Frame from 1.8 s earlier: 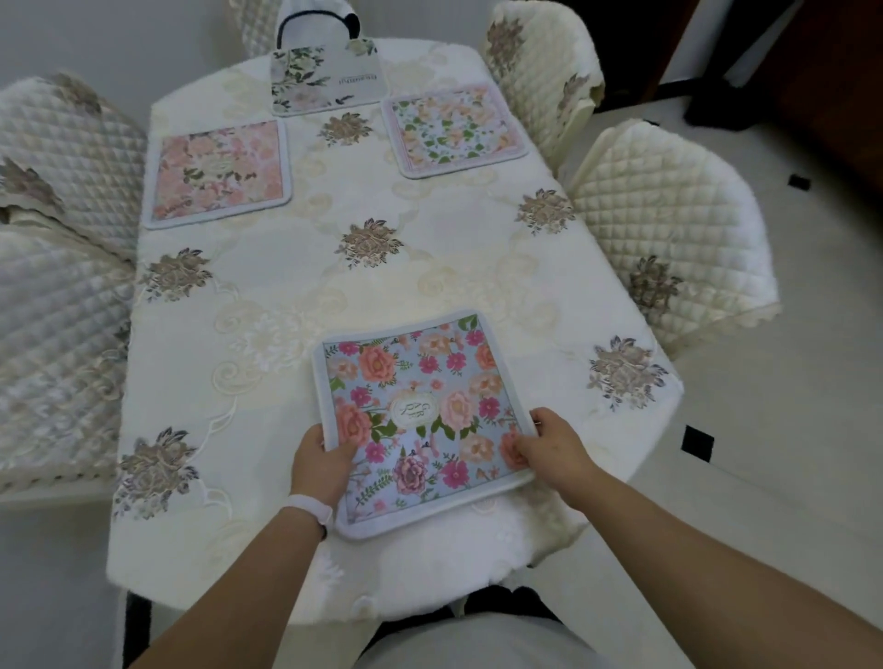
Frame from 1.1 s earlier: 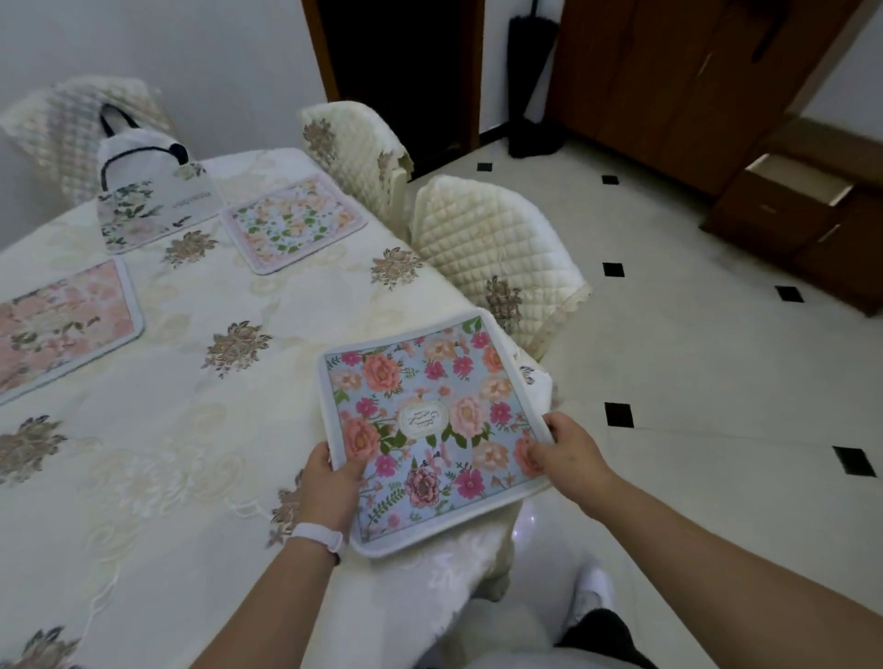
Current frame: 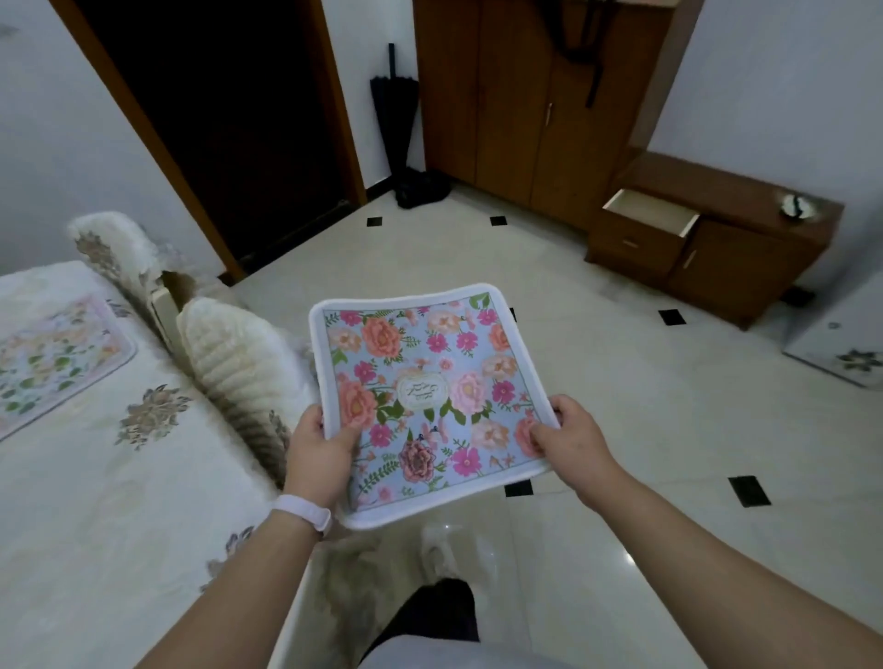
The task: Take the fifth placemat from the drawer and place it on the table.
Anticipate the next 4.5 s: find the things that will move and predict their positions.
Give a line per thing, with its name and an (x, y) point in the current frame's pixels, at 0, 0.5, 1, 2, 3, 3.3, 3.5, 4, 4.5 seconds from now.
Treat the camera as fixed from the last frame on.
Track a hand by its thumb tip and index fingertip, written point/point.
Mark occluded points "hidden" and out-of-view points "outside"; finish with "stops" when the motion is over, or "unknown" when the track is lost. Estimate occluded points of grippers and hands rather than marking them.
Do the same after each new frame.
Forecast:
blue placemat with pink roses: (424, 397) (402, 250) (279, 229) (146, 295) (85, 469) (122, 501) (119, 504) (111, 492) (126, 495)
left hand: (364, 418)/(355, 408) (359, 268)/(352, 259) (240, 256)/(233, 246) (159, 329)/(144, 328) (121, 489)/(115, 499) (168, 504)/(166, 517) (167, 492)/(175, 505) (166, 472)/(165, 504) (189, 511)/(177, 535)
right hand: (529, 427)/(533, 418) (479, 263)/(485, 254) (350, 221)/(353, 213) (185, 235)/(176, 229) (74, 386)/(67, 388) (78, 431)/(75, 436) (112, 437)/(98, 448) (110, 433)/(96, 437) (104, 437)/(94, 444)

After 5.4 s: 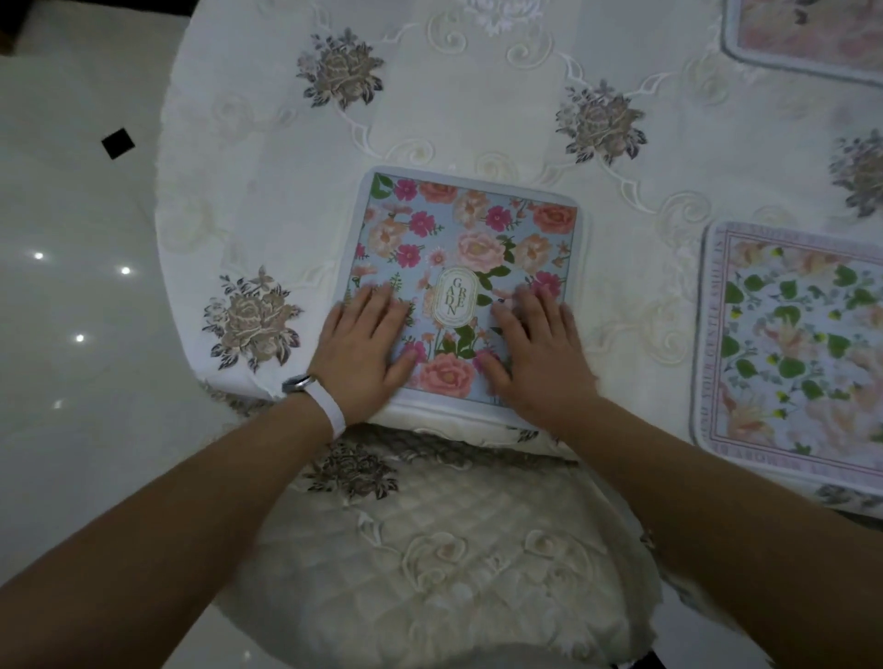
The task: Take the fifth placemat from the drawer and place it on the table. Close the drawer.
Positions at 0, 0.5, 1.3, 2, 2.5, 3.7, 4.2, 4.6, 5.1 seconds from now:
left hand: (412, 350)/(401, 304) (455, 227)/(453, 181) (404, 327)/(379, 268) (435, 367)/(432, 311) (350, 373)/(345, 310) outside/(146, 598) outside outside outside
right hand: (482, 352)/(500, 305) (444, 247)/(463, 190) (505, 333)/(528, 278) (452, 376)/(467, 321) (543, 369)/(555, 314) (363, 523)/(343, 434) outside outside unknown

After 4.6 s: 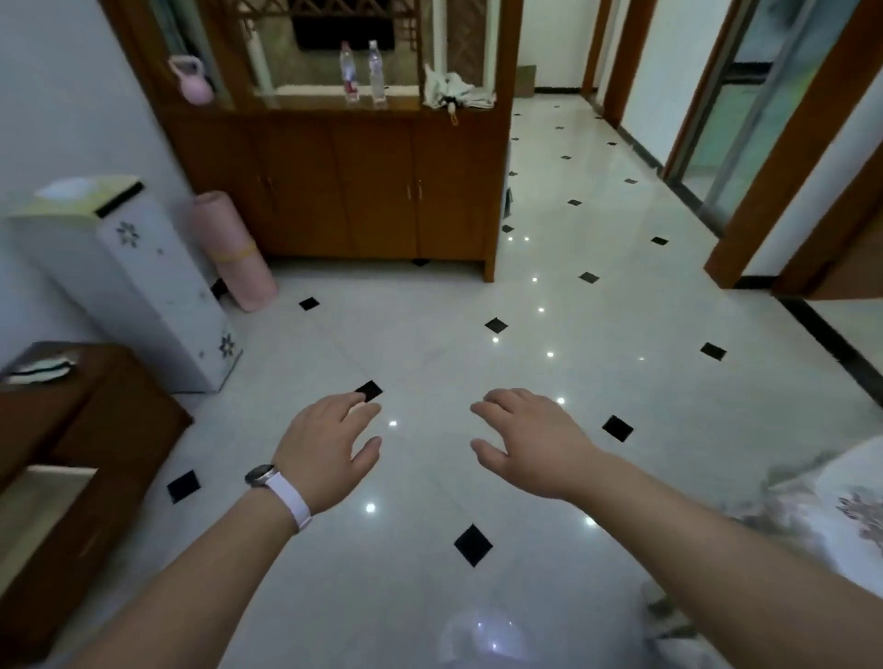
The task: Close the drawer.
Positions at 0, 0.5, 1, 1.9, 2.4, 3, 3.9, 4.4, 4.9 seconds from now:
wooden drawer with metal handle: (44, 545) (44, 545) (44, 545) (44, 545) (44, 545) (44, 545) (17, 545) (4, 544) outside
left hand: (374, 443)/(370, 420) (142, 468)/(143, 447) (46, 477)/(40, 474) outside outside outside outside outside outside
right hand: (477, 438)/(473, 406) (235, 423)/(244, 398) (139, 402)/(145, 394) outside outside (43, 530)/(38, 518) (34, 539)/(17, 523) (10, 538)/outside outside

